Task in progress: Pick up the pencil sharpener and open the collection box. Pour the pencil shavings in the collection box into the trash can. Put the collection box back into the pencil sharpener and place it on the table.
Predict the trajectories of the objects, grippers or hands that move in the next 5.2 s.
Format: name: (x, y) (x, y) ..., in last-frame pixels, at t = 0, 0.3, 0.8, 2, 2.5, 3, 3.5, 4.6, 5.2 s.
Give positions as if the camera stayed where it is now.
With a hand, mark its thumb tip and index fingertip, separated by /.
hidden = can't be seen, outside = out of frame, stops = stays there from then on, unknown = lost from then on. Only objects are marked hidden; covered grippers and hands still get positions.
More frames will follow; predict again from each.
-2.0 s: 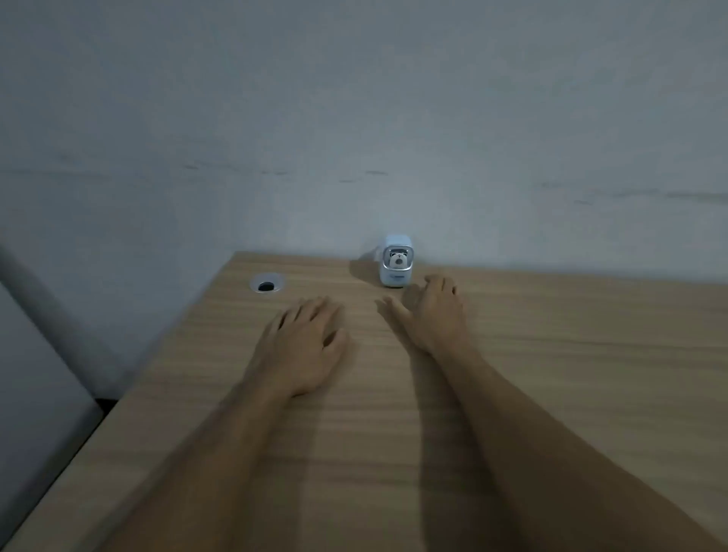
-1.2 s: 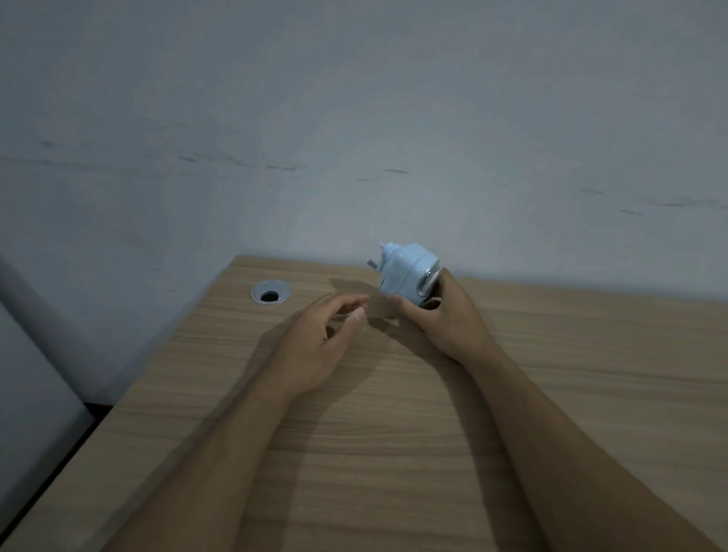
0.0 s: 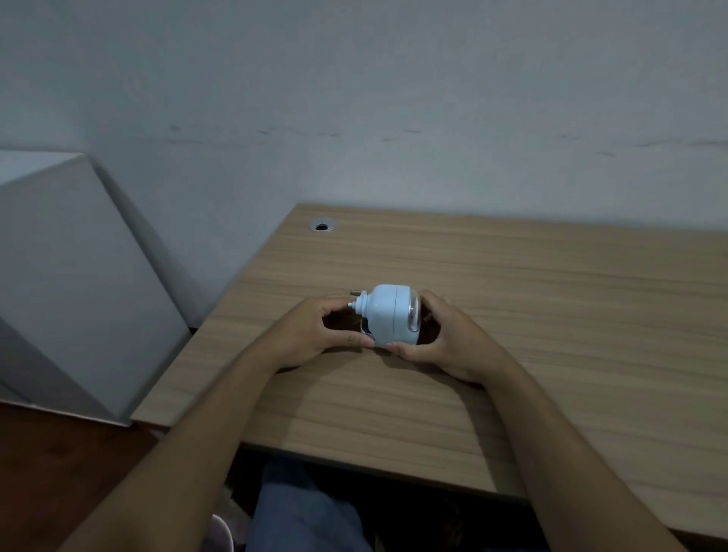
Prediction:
small translucent blue collection box: (367, 330) (346, 333) (256, 355) outside outside outside outside outside (12, 436)
left hand: (369, 340)/(376, 309) (332, 349)/(335, 312) (238, 384)/(244, 340) outside outside outside outside outside (2, 458)/(3, 410)
right hand: (390, 350)/(396, 301) (395, 352)/(401, 306) (374, 305)/(393, 243) outside/(92, 542) outside outside outside outside (17, 451)/(60, 412)

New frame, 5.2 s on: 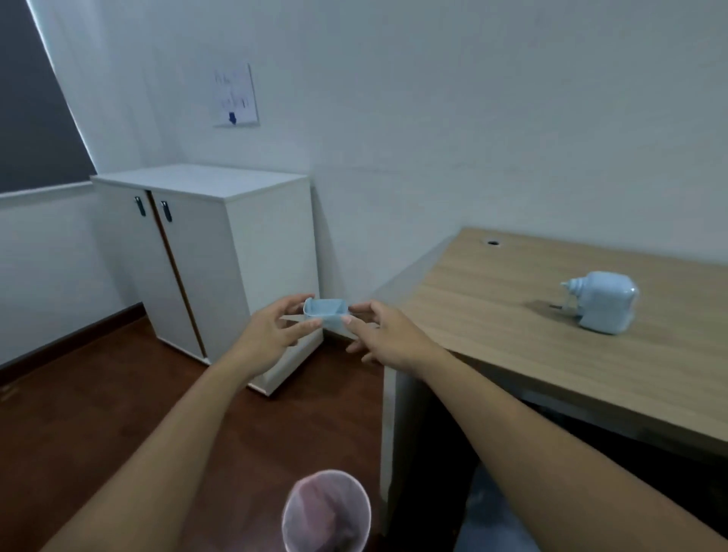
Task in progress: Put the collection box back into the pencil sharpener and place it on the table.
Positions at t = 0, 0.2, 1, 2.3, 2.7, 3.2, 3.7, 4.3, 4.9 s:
light blue pencil sharpener: (605, 302) (605, 302) (601, 300) (597, 279) (592, 279) (588, 276) (602, 253) (606, 229) (605, 232)
small translucent blue collection box: (326, 312) (363, 281) (555, 306) (566, 280) (568, 280) hidden hidden hidden hidden
left hand: (318, 324)/(314, 298) (357, 291)/(350, 266) (554, 313)/(543, 282) (559, 287)/(554, 265) (572, 285)/(563, 254) (560, 276)/(559, 260) (569, 268)/(599, 239) (583, 248)/(597, 221) (577, 252)/(572, 250)
right hand: (343, 315)/(350, 307) (404, 267)/(405, 262) (608, 319)/(621, 291) (607, 289)/(607, 268) (599, 290)/(604, 271) (596, 294)/(608, 271) (594, 267)/(605, 244) (599, 238)/(603, 227) (598, 248)/(610, 245)

